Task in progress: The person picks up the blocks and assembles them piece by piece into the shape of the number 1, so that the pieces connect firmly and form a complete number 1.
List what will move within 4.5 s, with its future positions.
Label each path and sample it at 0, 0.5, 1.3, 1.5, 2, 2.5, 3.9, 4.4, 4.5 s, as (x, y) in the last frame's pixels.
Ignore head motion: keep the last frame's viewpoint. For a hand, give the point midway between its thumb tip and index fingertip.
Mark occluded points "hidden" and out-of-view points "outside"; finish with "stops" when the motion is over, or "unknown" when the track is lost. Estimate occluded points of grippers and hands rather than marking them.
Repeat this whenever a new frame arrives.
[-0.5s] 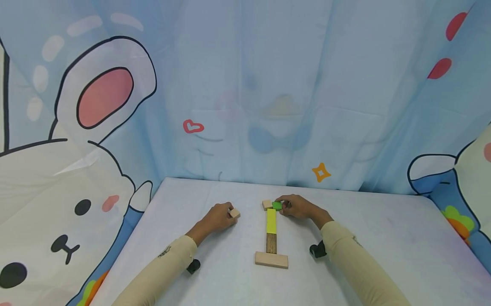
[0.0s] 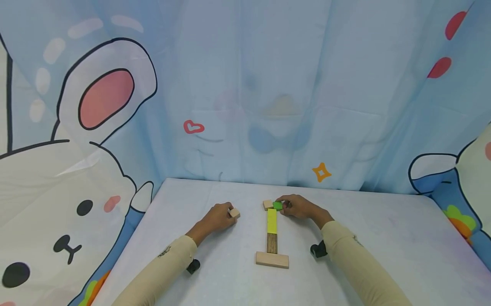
small plain wooden cube: (235, 213) (233, 213) (235, 209) (236, 208) (239, 208) (241, 208) (249, 207) (252, 207) (253, 207)
left hand: (249, 214) (248, 213) (250, 210) (250, 209) (253, 208) (254, 208) (263, 208) stops

